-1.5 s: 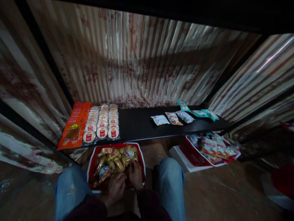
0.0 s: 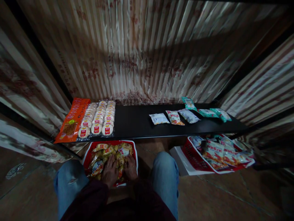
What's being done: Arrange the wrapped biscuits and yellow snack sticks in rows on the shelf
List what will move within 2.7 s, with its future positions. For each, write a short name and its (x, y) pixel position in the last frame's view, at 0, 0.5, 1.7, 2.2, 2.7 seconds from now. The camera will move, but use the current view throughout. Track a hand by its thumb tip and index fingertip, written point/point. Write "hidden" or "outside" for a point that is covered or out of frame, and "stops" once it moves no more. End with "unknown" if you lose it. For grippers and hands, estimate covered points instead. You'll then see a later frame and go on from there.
left hand: (115, 169)/(117, 160) (114, 169)/(118, 160) (128, 170)/(131, 161) stops
right hand: (127, 164)/(125, 157) (127, 166)/(124, 158) (140, 161)/(138, 156) (140, 161)/(138, 157) unknown

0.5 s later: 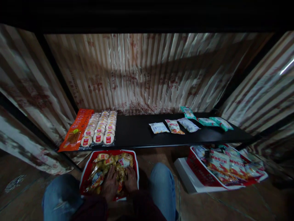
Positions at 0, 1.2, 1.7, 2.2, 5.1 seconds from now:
left hand: (114, 182)/(118, 172) (128, 183)/(131, 173) (128, 184)/(132, 174) (128, 184)/(132, 173) (128, 157)/(126, 160)
right hand: (127, 178)/(124, 169) (141, 173)/(139, 168) (141, 173)/(139, 168) unknown

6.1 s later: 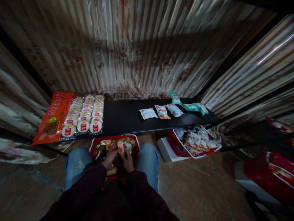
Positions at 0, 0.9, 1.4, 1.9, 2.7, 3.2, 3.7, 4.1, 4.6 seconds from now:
small yellow snack stick packet: (120, 147) (120, 144) (119, 144) (118, 146) (118, 145) (118, 143) (122, 138) (120, 130) (116, 119)
right hand: (121, 153)/(121, 148) (123, 149)/(122, 147) (122, 150)/(121, 147) (123, 151)/(120, 146) (121, 151)/(120, 147) (119, 150)/(119, 146) (120, 144)/(121, 140) (120, 136)/(121, 131) (117, 124)/(116, 120)

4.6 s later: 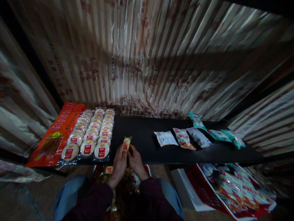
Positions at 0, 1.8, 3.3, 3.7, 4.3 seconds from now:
small yellow snack stick packet: (126, 144) (120, 118) (118, 114) stops
left hand: (126, 150)/(126, 144) (123, 122)/(128, 118) (121, 119)/(121, 117) (121, 119)/(122, 117) unknown
right hand: (127, 151)/(126, 144) (123, 123)/(123, 120) (119, 119)/(119, 117) (119, 120)/(119, 117) (121, 121)/(120, 117)

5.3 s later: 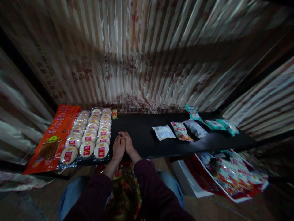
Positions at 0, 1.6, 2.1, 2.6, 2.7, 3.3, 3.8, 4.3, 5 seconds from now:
small yellow snack stick packet: hidden hidden (119, 176) (122, 176) (123, 177) (129, 176) (127, 173) (128, 174) (131, 173)
left hand: (122, 138)/(124, 136) (116, 182)/(119, 171) (116, 182)/(116, 173) (118, 179)/(120, 173) (119, 178)/(120, 173) (126, 179)/(126, 174) (125, 176)/(124, 170) (124, 177)/(124, 172) (131, 178)/(130, 174)
right hand: (122, 134)/(118, 133) (124, 183)/(121, 171) (124, 185)/(121, 172) (127, 185)/(125, 173) (129, 184)/(126, 174) (133, 183)/(133, 171) (132, 181)/(130, 173) (132, 183)/(131, 175) (136, 186)/(133, 175)

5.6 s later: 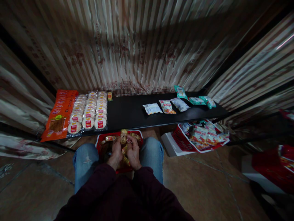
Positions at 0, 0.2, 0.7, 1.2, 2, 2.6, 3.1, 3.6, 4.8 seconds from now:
small yellow snack stick packet: (124, 136) (124, 135) (123, 135) (123, 135) (123, 135) (124, 132) (121, 126) (119, 120) (115, 107)
left hand: (121, 137)/(122, 138) (122, 137)/(122, 139) (121, 138)/(122, 139) (122, 138)/(123, 138) (121, 138)/(121, 136) (123, 138)/(123, 134) (120, 132)/(119, 128) (117, 126)/(117, 121) (115, 113)/(114, 110)
right hand: (129, 143)/(127, 137) (129, 144)/(125, 139) (128, 144)/(123, 140) (127, 143)/(125, 138) (125, 139)/(125, 135) (125, 137)/(125, 133) (124, 130)/(124, 125) (120, 125)/(121, 120) (117, 111)/(117, 107)

